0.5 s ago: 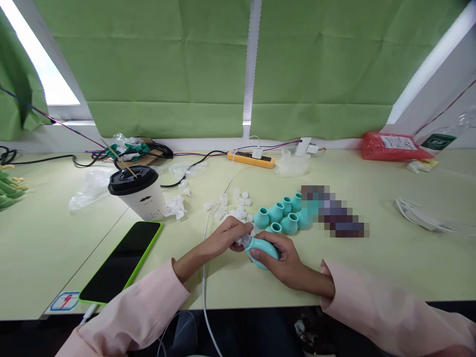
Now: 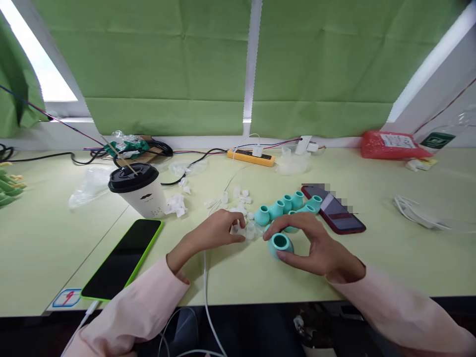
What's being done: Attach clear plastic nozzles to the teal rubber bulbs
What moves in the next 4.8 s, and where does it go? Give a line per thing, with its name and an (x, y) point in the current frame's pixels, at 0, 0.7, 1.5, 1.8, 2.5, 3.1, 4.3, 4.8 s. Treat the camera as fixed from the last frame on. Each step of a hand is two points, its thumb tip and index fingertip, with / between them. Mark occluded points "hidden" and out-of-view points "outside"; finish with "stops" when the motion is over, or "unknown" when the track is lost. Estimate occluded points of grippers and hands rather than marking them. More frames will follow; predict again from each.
teal rubber bulb: (280, 245) (288, 242) (287, 245) (285, 241) (267, 208) (263, 217) (261, 207) (261, 207)
teal rubber bulb: (263, 215) (263, 215) (260, 199) (261, 191) stops
teal rubber bulb: (276, 227) (276, 227) (277, 228) (274, 227) (258, 200) (248, 197) stops
teal rubber bulb: (277, 209) (277, 209) (273, 203) (277, 188) stops
clear plastic nozzle: (251, 231) (253, 232) (253, 232) (253, 232) (253, 232) (253, 232) (257, 227) (257, 221)
left hand: (244, 239)/(246, 231) (250, 220)/(245, 212) (266, 199)/(263, 191) (266, 192)/(265, 184) (255, 180)/(259, 173) (238, 236)/(237, 235) (243, 215)/(247, 217) (242, 207)/(246, 205)
right hand: (278, 251)/(272, 239) (290, 248)/(284, 237) (280, 239)/(278, 217) (278, 228)/(278, 217) (258, 208)/(264, 199) (260, 212)/(259, 199) (258, 233)/(254, 224) (258, 230)/(258, 223)

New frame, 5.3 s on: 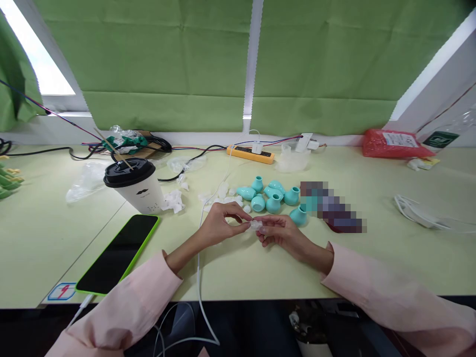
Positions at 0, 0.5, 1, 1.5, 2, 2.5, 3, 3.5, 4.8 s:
clear plastic nozzle: (257, 225) (256, 224) (255, 224) (255, 224) (252, 225) (253, 224) (253, 223) (254, 224) (245, 212)
left hand: (251, 224)/(255, 221) (254, 224)/(257, 220) (251, 222)/(256, 223) (253, 228)/(261, 214) (255, 233)/(260, 220) (255, 230)/(259, 219) (254, 230)/(256, 222) (255, 234)/(258, 226) (251, 218)/(250, 212)
right hand: (260, 229)/(252, 220) (258, 229)/(253, 223) (259, 227)/(253, 223) (260, 225)/(253, 221) (259, 226)/(254, 220) (259, 225)/(253, 219) (259, 225)/(253, 219) (259, 227)/(253, 220) (270, 221)/(269, 200)

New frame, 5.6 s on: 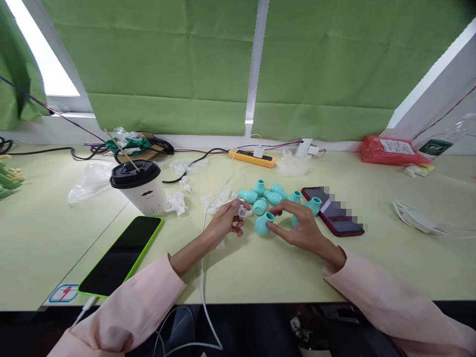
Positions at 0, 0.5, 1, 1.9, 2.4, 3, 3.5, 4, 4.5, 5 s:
teal rubber bulb: (263, 224) (256, 235) (257, 232) (242, 221) (242, 224) (243, 226) (244, 226) (233, 208) stops
clear plastic nozzle: (243, 210) (261, 220) (265, 222) (262, 223) (260, 228) (261, 228) (260, 227) (254, 206) (255, 214) (254, 213)
left hand: (243, 200)/(251, 210) (261, 227)/(259, 214) (264, 234)/(266, 228) (259, 234)/(251, 218) (258, 235)/(255, 223) (257, 236)/(254, 225) (258, 236)/(256, 224) (252, 212)/(249, 204) (255, 221)/(252, 211) (253, 219)/(250, 211)
right hand: (269, 223)/(271, 216) (265, 226)/(263, 212) (270, 225)/(269, 220) (270, 232)/(265, 219) (270, 235)/(262, 226) (263, 232)/(259, 227) (261, 229)/(258, 232) (253, 241)/(236, 228) (255, 235)/(248, 233) (270, 219)/(266, 210)

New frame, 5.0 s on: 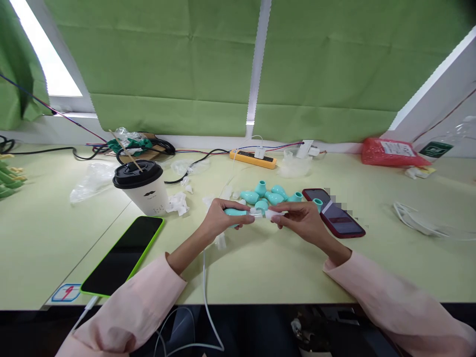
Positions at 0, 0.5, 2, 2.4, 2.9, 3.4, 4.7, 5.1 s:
teal rubber bulb: (235, 212) (237, 214) (237, 216) (237, 215) (246, 221) (278, 216) stops
clear plastic nozzle: (256, 213) (258, 217) (256, 220) (256, 219) (264, 215) (282, 206) stops
translucent nozzle tip: (272, 215) (271, 219) (263, 223) (267, 222) (277, 216) (285, 202) stops
left hand: (255, 219)/(252, 212) (256, 222)/(253, 215) (256, 226)/(253, 218) (256, 225)/(253, 216) (256, 213)/(264, 208) (237, 217)/(239, 216) (230, 209)/(236, 204) (233, 215)/(237, 213)
right hand: (273, 220)/(269, 211) (271, 226)/(268, 217) (266, 231)/(265, 229) (267, 230)/(265, 220) (268, 224)/(265, 213) (279, 206)/(288, 208) (237, 289)/(222, 256) (235, 272)/(223, 253)

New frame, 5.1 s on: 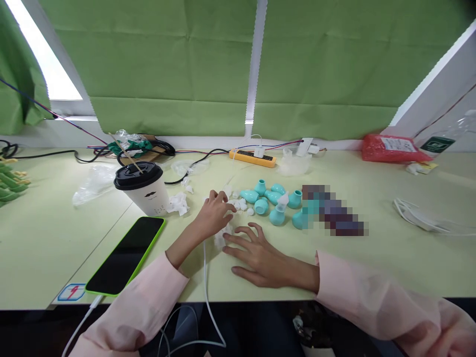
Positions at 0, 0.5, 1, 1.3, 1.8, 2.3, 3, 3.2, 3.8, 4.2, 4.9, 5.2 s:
clear plastic nozzle: (228, 231) (227, 232) (227, 233) (243, 230) (250, 225) (251, 226) (253, 222) stops
left hand: (232, 215)/(237, 212) (229, 218)/(230, 222) (231, 204)/(235, 200) (238, 213)/(242, 209) (244, 222)/(249, 221) (245, 223)/(250, 220) (247, 223)/(255, 216) (248, 224)/(255, 219) (250, 224)/(256, 213) (250, 225)/(257, 214) (251, 224)/(257, 211) (253, 227)/(258, 214)
right hand: (235, 270)/(223, 252) (235, 243)/(227, 232) (228, 238)/(223, 229) (244, 238)/(240, 225) (252, 236)/(249, 218) (252, 235)/(249, 220) (255, 226)/(250, 215) (256, 225)/(249, 215) (256, 221)/(249, 215) stops

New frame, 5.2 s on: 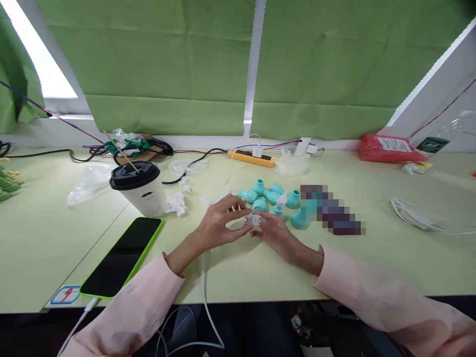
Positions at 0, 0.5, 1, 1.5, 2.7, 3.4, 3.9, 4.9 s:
teal rubber bulb: (259, 204) (259, 204) (259, 204) (263, 206) (237, 219) (236, 217) (237, 217) (224, 203)
clear plastic nozzle: (254, 220) (251, 217) (248, 226) (247, 234) (262, 225) (257, 225) (257, 225) (249, 201)
left hand: (251, 227)/(257, 214) (229, 204)/(234, 199) (237, 211)/(244, 199) (258, 221)/(270, 210) (243, 209)/(249, 216) (250, 232)/(252, 219) (252, 231)/(252, 219) (241, 205)/(239, 199)
right hand: (258, 220)/(250, 216) (254, 225)/(254, 214) (252, 236)/(251, 218) (251, 241)/(247, 226) (260, 231)/(263, 220) (258, 231)/(256, 225) (254, 232)/(259, 236) (260, 226)/(240, 213)

